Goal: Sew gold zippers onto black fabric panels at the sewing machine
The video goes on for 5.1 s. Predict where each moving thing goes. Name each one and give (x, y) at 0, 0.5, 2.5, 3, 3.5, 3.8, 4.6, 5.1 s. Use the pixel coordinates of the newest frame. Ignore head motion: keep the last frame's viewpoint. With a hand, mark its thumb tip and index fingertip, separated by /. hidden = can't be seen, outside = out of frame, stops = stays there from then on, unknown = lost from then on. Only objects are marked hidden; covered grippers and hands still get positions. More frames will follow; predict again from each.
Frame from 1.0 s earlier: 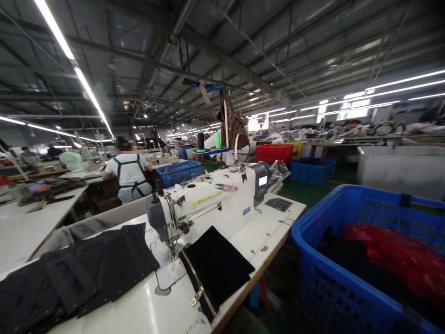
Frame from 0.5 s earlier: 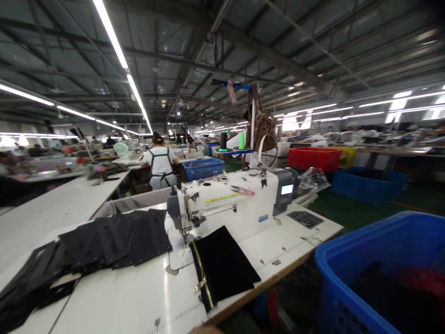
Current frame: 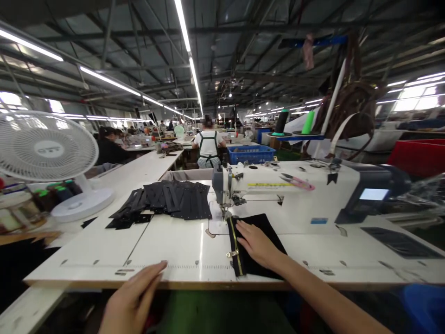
black fabric panel with gold zipper: (256, 245) (260, 249) (260, 261) (251, 254) (252, 258) (260, 259) (260, 245) (266, 246)
black slotted zipper facing strip: hidden (206, 210) (232, 234) (235, 226) (235, 233) (233, 234) (229, 225) (230, 225)
left hand: (159, 283)/(164, 267) (208, 234)/(214, 228) (224, 235)/(233, 230) unknown
right hand: (239, 237)/(234, 225) (246, 237)/(230, 229) (237, 234)/(231, 219) (236, 232)/(232, 219) (238, 235)/(232, 220) (242, 239)/(229, 223) stops

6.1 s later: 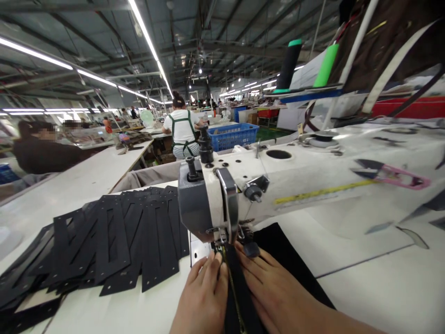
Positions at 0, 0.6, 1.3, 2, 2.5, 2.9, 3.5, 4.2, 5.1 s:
black fabric panel with gold zipper: (278, 276) (278, 279) (294, 301) (283, 275) (270, 259) (267, 257) (261, 249) (263, 256) (267, 254)
black slotted zipper facing strip: (236, 292) (238, 304) (240, 316) (238, 287) (229, 265) (234, 272) (230, 267) (231, 272) (231, 263)
left hand: (223, 283)/(230, 270) (220, 270)/(232, 265) (224, 315)/(236, 303) (224, 296)/(229, 283) (216, 273)/(227, 263) (224, 287)/(223, 277) (223, 273)/(218, 280) (221, 282)/(228, 278) (220, 281)/(231, 274)
right hand: (253, 296)/(224, 266) (253, 286)/(225, 263) outside outside/(233, 318) (246, 300)/(231, 305) unknown

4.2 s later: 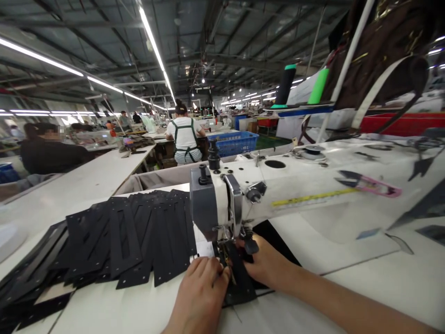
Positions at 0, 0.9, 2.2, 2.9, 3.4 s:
black fabric panel with gold zipper: (263, 255) (266, 255) (261, 241) (257, 236) (257, 236)
black slotted zipper facing strip: (234, 269) (233, 262) (230, 253) (227, 249) (225, 250)
left hand: (224, 278)/(231, 276) (222, 278)/(233, 272) (220, 274)/(230, 268) (221, 261)/(226, 261) (218, 260)/(225, 262)
right hand: (235, 261)/(224, 258) (235, 238)/(236, 248) (244, 265)/(238, 274) (241, 250)/(237, 258) (241, 251)/(239, 258)

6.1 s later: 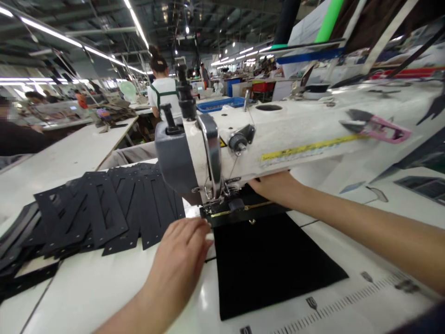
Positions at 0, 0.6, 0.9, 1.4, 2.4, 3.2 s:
black fabric panel with gold zipper: (271, 255) (263, 248) (258, 242) (261, 253) (254, 243) (236, 249)
black slotted zipper facing strip: (247, 212) (249, 206) (246, 206) (246, 204) (245, 200) (229, 224)
left hand: (212, 240)/(218, 231) (206, 226)/(212, 225) (204, 227)/(213, 224) (208, 229)/(215, 225) (203, 221)/(210, 222) (193, 243)/(205, 235)
right hand: (244, 188)/(246, 188) (219, 239)/(214, 230) (223, 227)/(216, 219) (219, 230)/(215, 214) (217, 223)/(210, 216) (254, 246)/(240, 224)

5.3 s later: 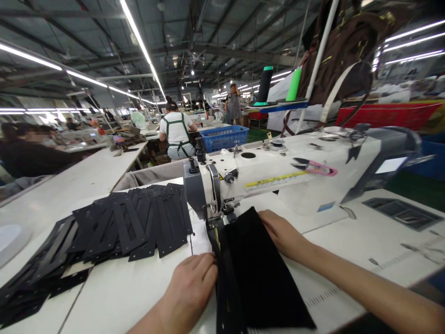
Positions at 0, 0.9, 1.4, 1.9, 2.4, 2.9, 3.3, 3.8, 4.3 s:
black fabric panel with gold zipper: (257, 271) (259, 264) (254, 260) (257, 269) (259, 267) (261, 269) (258, 261) (252, 256) (247, 250)
black slotted zipper facing strip: (226, 278) (226, 268) (226, 266) (228, 276) (229, 277) (229, 278) (229, 273) (227, 269) (227, 261)
left hand: (213, 271)/(217, 278) (210, 266)/(221, 250) (208, 264)/(212, 235) (210, 262)/(220, 240) (211, 264)/(219, 240) (209, 264)/(221, 244) (212, 259)/(220, 239) (211, 259)/(222, 253) (213, 252)/(221, 247)
right hand: (255, 216)/(249, 218) (245, 214)/(247, 214) (227, 245)/(218, 232) (227, 246)/(219, 230) (225, 259)/(221, 243) (227, 252)/(218, 233) (226, 246)/(217, 229) (227, 257)/(217, 237) (225, 248)/(217, 234)

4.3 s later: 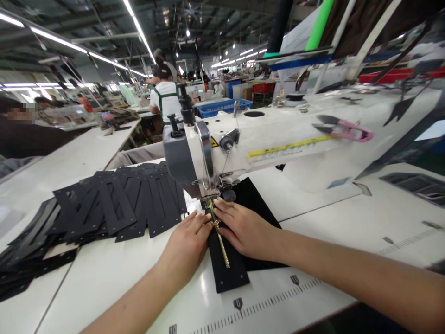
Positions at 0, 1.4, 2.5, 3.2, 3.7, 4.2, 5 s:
black fabric panel with gold zipper: (245, 230) (239, 214) (241, 217) (238, 206) (243, 216) (240, 206) (236, 201)
black slotted zipper facing strip: (222, 241) (216, 227) (215, 226) (212, 208) (210, 215) (210, 211) (210, 210)
left hand: (205, 233)/(216, 227) (206, 229)/(214, 226) (201, 232)/(215, 223) (209, 226)/(206, 231) (209, 241)/(219, 239) (208, 224)/(214, 228) (205, 228)/(210, 223)
right hand: (219, 229)/(211, 214) (219, 214)/(208, 211) (214, 231)/(215, 214) (220, 225)/(220, 231) (227, 245)/(212, 236) (222, 229)/(210, 225) (224, 221)/(213, 218)

